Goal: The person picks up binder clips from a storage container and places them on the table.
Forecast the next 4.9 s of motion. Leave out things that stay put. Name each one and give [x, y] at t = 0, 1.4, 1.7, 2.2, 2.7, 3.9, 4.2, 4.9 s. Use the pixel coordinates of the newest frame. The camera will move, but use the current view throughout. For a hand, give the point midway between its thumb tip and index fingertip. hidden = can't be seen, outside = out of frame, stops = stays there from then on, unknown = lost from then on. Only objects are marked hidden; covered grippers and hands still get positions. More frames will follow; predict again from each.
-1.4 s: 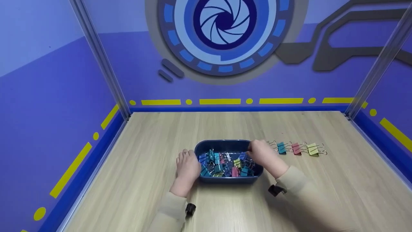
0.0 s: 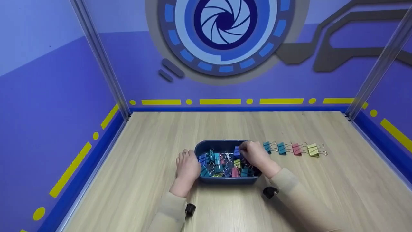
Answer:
blue binder clip: [237, 151] [269, 158] stops
yellow binder clip: [237, 164] [237, 164] [237, 164] [237, 164] [237, 164] [236, 161] [242, 153] [274, 148]
right hand: [242, 152] [274, 157] [275, 158] [272, 149] [249, 155] [242, 160] [248, 153] [279, 149]

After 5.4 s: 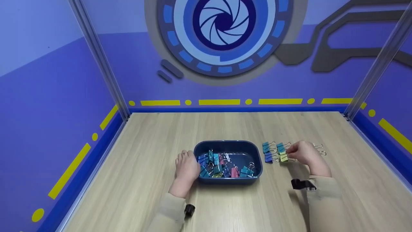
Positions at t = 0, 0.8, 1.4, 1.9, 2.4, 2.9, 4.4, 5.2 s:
teal binder clip: [245, 170] [245, 170] [245, 170] [245, 170] [244, 171] [244, 165] [281, 149] [300, 160]
right hand: [290, 158] [290, 155] [266, 150] [253, 164] [252, 167] [248, 163] [287, 149] [306, 161]

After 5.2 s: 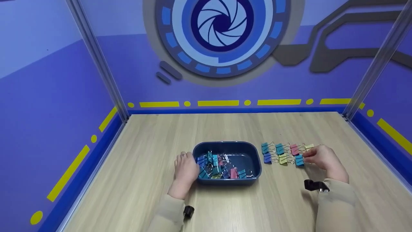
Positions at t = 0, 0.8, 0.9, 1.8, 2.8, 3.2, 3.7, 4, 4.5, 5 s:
teal binder clip: [241, 174] [241, 174] [241, 174] [241, 174] [243, 174] [242, 168] [252, 158] [267, 152] [291, 150] [316, 159]
right hand: [305, 161] [303, 156] [299, 154] [250, 167] [250, 172] [248, 168] [258, 159] [273, 153] [297, 153] [322, 161]

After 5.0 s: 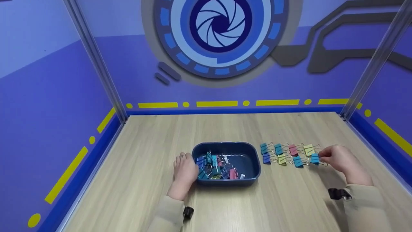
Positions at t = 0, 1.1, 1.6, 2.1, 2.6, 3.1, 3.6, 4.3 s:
right hand: [321, 161] [317, 157] [263, 158] [233, 168] [246, 167] [249, 168] [247, 173] [244, 169]

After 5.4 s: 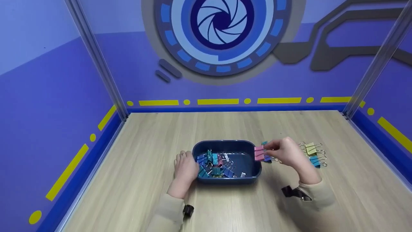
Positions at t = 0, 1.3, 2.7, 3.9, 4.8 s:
pink binder clip: [259, 153] [270, 168] hidden hidden [270, 169]
blue binder clip: [229, 173] [229, 173] [229, 173] [235, 167] [260, 159]
right hand: [266, 154] [278, 169] [235, 164] [240, 166] [267, 159]

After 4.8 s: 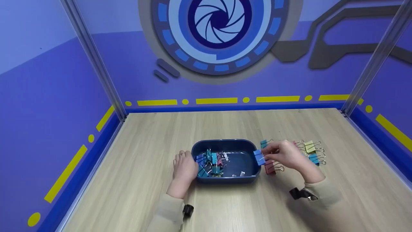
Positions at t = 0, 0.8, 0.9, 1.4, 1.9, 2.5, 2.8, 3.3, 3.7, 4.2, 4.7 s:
blue binder clip: [259, 157] [295, 163] [295, 165] [290, 169] [287, 169] stops
right hand: [266, 157] [299, 164] [300, 165] [295, 169] [293, 170] [286, 159] [264, 154] [230, 155] [220, 162] [226, 166] [222, 168]

